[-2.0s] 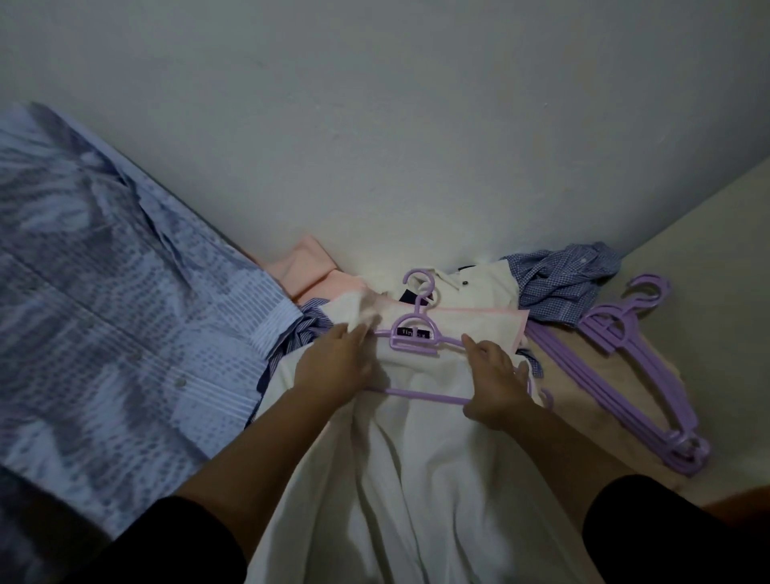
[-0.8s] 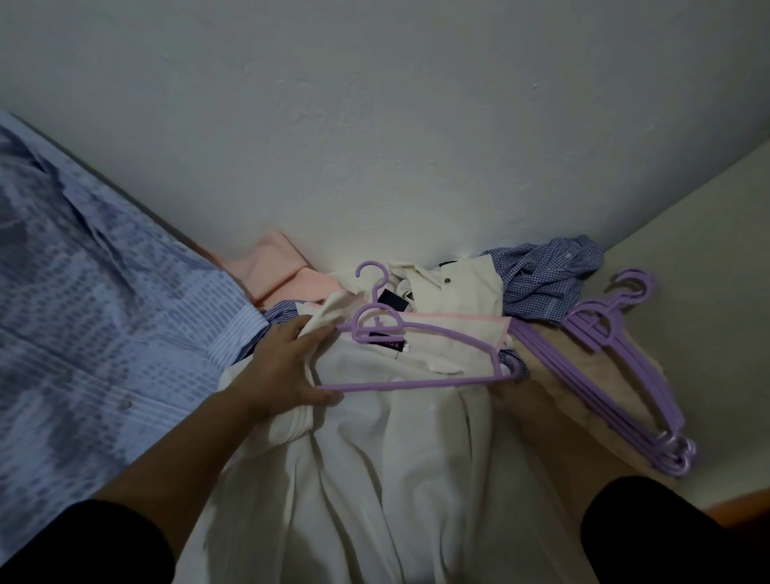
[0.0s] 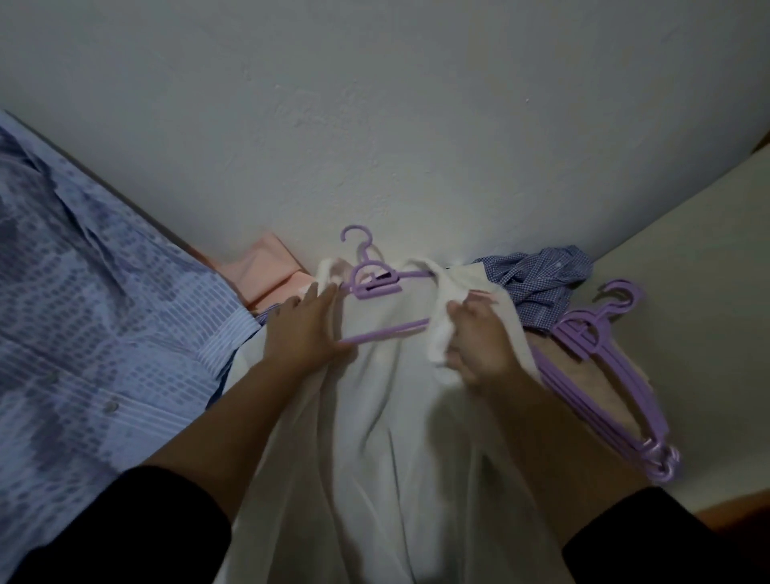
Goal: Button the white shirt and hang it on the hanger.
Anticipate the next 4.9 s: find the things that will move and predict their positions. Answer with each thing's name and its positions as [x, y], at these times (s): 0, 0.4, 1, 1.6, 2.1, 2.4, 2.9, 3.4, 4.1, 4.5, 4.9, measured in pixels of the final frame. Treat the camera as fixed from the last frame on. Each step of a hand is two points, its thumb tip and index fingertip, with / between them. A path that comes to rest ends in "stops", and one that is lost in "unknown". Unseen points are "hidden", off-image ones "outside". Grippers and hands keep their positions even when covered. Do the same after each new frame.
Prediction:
white shirt with pink collar: [391, 427] [391, 468] [404, 454] [407, 467] [408, 465] [409, 462] [404, 458] [402, 456] [403, 456] [401, 455] [402, 482]
purple plastic hanger: [374, 281] [401, 304] stops
left hand: [358, 343]/[338, 281] [350, 386]/[319, 358] [387, 356]/[351, 351] [396, 367]/[372, 360] [396, 365]/[375, 358] [394, 367]/[397, 367] [398, 364]/[390, 358] [392, 364]/[385, 355] [395, 360]/[386, 354] [391, 365]/[379, 352] [394, 436]/[378, 421]
right hand: [449, 306]/[441, 312] [425, 393]/[427, 365] [409, 342]/[405, 345] [406, 362]/[400, 362] [412, 362]/[407, 372] [408, 365]/[405, 371] [403, 360]/[399, 359] [400, 359]/[398, 361] [406, 346]/[402, 337] [401, 355]/[413, 345] [429, 440]/[426, 417]

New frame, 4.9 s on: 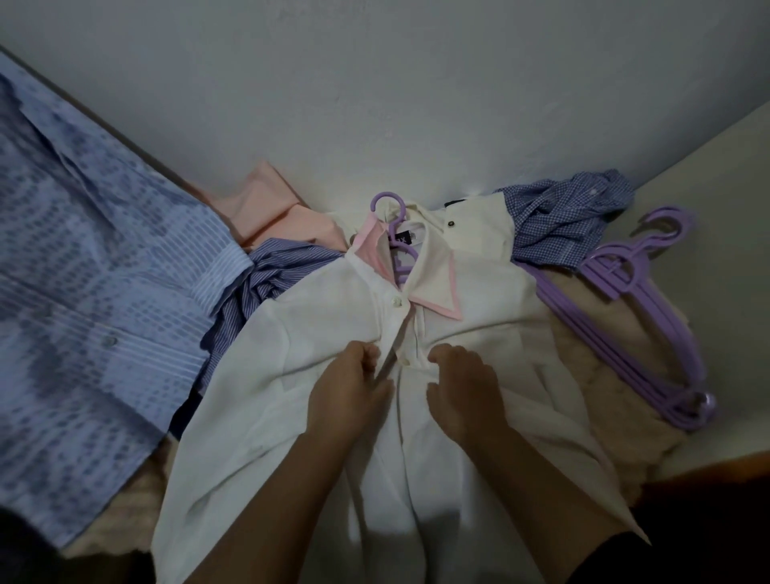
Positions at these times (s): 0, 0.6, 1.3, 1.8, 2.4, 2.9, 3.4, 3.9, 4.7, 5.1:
white shirt with pink collar: [403, 421] [404, 432] [400, 434] [403, 439] [403, 438] [404, 422] [403, 413] [404, 415] [401, 433] [397, 427]
left hand: [395, 376]/[378, 361] [387, 402]/[379, 388] [384, 385]/[370, 372] [394, 389]/[384, 376] [398, 394]/[398, 387] [401, 372]/[395, 358] [400, 352]/[398, 340] [400, 376]/[387, 365] [394, 461]/[382, 449] [386, 435]/[372, 419]
right hand: [433, 381]/[430, 358] [423, 395]/[412, 395] [402, 386]/[396, 394] [406, 383]/[392, 367] [415, 384]/[402, 373] [402, 364]/[404, 347] [404, 350]/[400, 341] [423, 358]/[417, 329] [420, 452]/[412, 451] [406, 432]/[403, 427]

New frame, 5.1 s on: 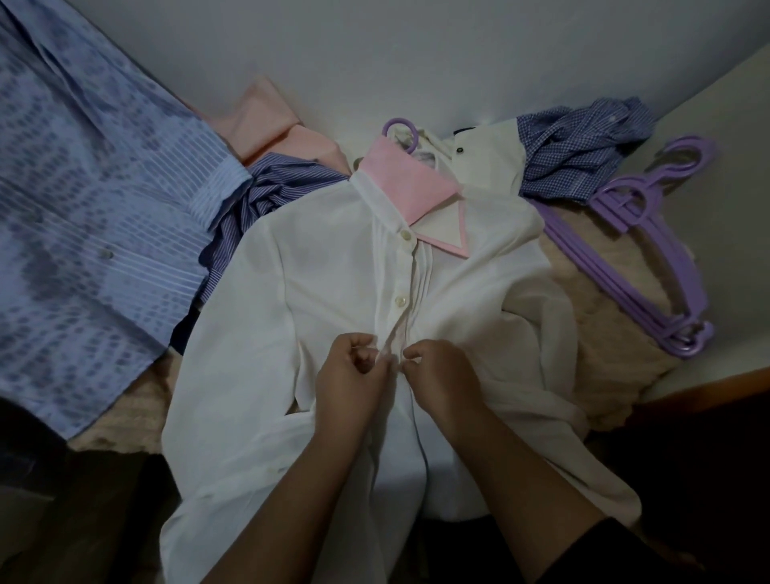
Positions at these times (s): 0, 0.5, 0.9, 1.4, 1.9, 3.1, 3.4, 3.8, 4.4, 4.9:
white shirt with pink collar: [397, 347] [398, 346] [397, 343] [398, 339] [394, 339] [394, 310] [402, 296] [396, 322] [396, 325] [415, 322]
left hand: [387, 352]/[373, 337] [389, 359]/[377, 346] [392, 363]/[378, 347] [407, 372]/[390, 346] [389, 364]/[387, 348] [346, 205]/[330, 181] [363, 202]/[352, 153] [344, 293]/[349, 285] [346, 316]/[329, 268] [394, 339]/[395, 320]
right hand: [406, 352]/[403, 350] [408, 355]/[403, 373] [413, 355]/[398, 347] [408, 353]/[396, 343] [405, 353]/[394, 347] [437, 221]/[443, 225] [439, 208]/[442, 192] [452, 303]/[461, 257] [471, 333]/[464, 292] [453, 328]/[439, 321]

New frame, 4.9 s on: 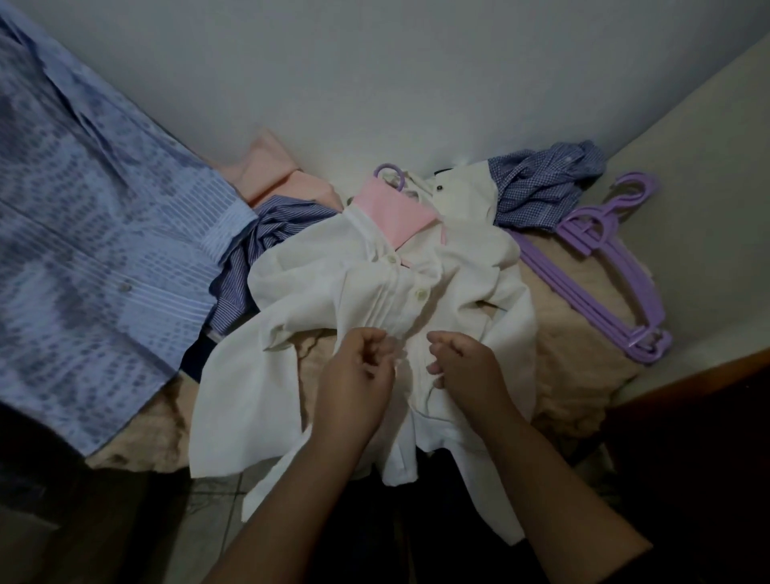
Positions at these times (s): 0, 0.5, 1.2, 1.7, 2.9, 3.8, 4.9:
white shirt with pink collar: [403, 337] [396, 312] [393, 310] [393, 294] [393, 296] [391, 306] [395, 321]
left hand: [385, 352]/[385, 334] [387, 311]/[392, 286] [388, 329]/[376, 313] [398, 308]/[378, 285] [403, 335]/[391, 303] [405, 339]/[391, 322] [408, 355]/[379, 333]
right hand: [438, 342]/[425, 337] [413, 316]/[399, 293] [398, 326]/[394, 330] [405, 311]/[401, 303] [406, 309]/[398, 297] [413, 309]/[413, 283] [410, 353]/[417, 343]

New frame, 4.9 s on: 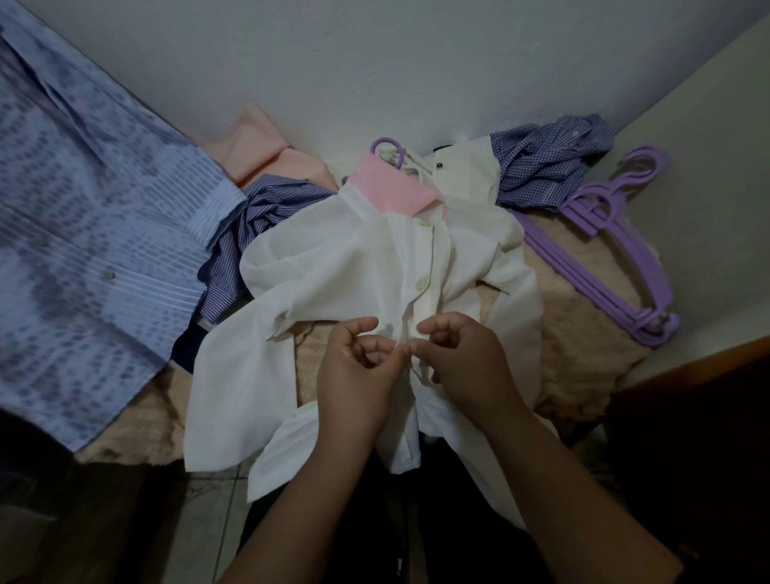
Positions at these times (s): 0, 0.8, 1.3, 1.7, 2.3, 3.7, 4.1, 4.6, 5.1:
white shirt with pink collar: [395, 307] [401, 308] [401, 310] [401, 309] [394, 305] [397, 291] [397, 293] stops
left hand: [409, 343]/[379, 320] [415, 353]/[394, 322] [419, 365]/[399, 332] [422, 367]/[394, 329] [415, 349]/[405, 330] [408, 345]/[412, 304] [418, 338]/[420, 315] [421, 346]/[423, 319] [425, 360]/[418, 320]
right hand: [412, 341]/[418, 330] [426, 338]/[414, 335] [416, 339]/[423, 332] [414, 341]/[426, 330] [414, 316]/[430, 295] [421, 331]/[427, 316] [423, 330]/[436, 324] [424, 330]/[428, 328] [421, 334]/[410, 320]

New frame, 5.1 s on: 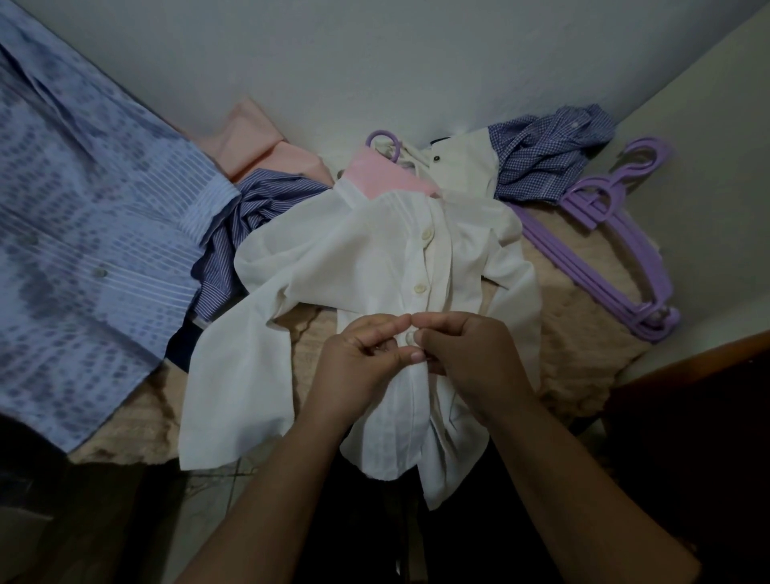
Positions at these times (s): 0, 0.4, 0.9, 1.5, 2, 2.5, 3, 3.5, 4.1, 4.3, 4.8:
white shirt with pink collar: [395, 295] [394, 306] [406, 298] [411, 295] [413, 307] [411, 330] [405, 327] [403, 328] [393, 327] [387, 299] [417, 204]
purple plastic hanger: [396, 155] [396, 155] [396, 155] [396, 155] [396, 155] [396, 155] [396, 155] [396, 155] [379, 197] [377, 147] outside
left hand: [421, 357]/[414, 317] [398, 363]/[406, 346] [398, 270]/[405, 252] [403, 159]/[380, 151] [381, 181]/[386, 195] [358, 181]/[371, 164] [325, 179]/[341, 174] [340, 219]/[340, 188] [354, 189]/[330, 182] [337, 128]/[334, 173] outside
right hand: [418, 331]/[407, 316] [403, 352]/[399, 346] [423, 270]/[415, 264] [415, 169]/[422, 161] [423, 195]/[409, 171] [437, 212]/[417, 193] [449, 179]/[440, 168] [439, 203]/[439, 188] [385, 198]/[387, 200] [379, 152]/[376, 155] outside

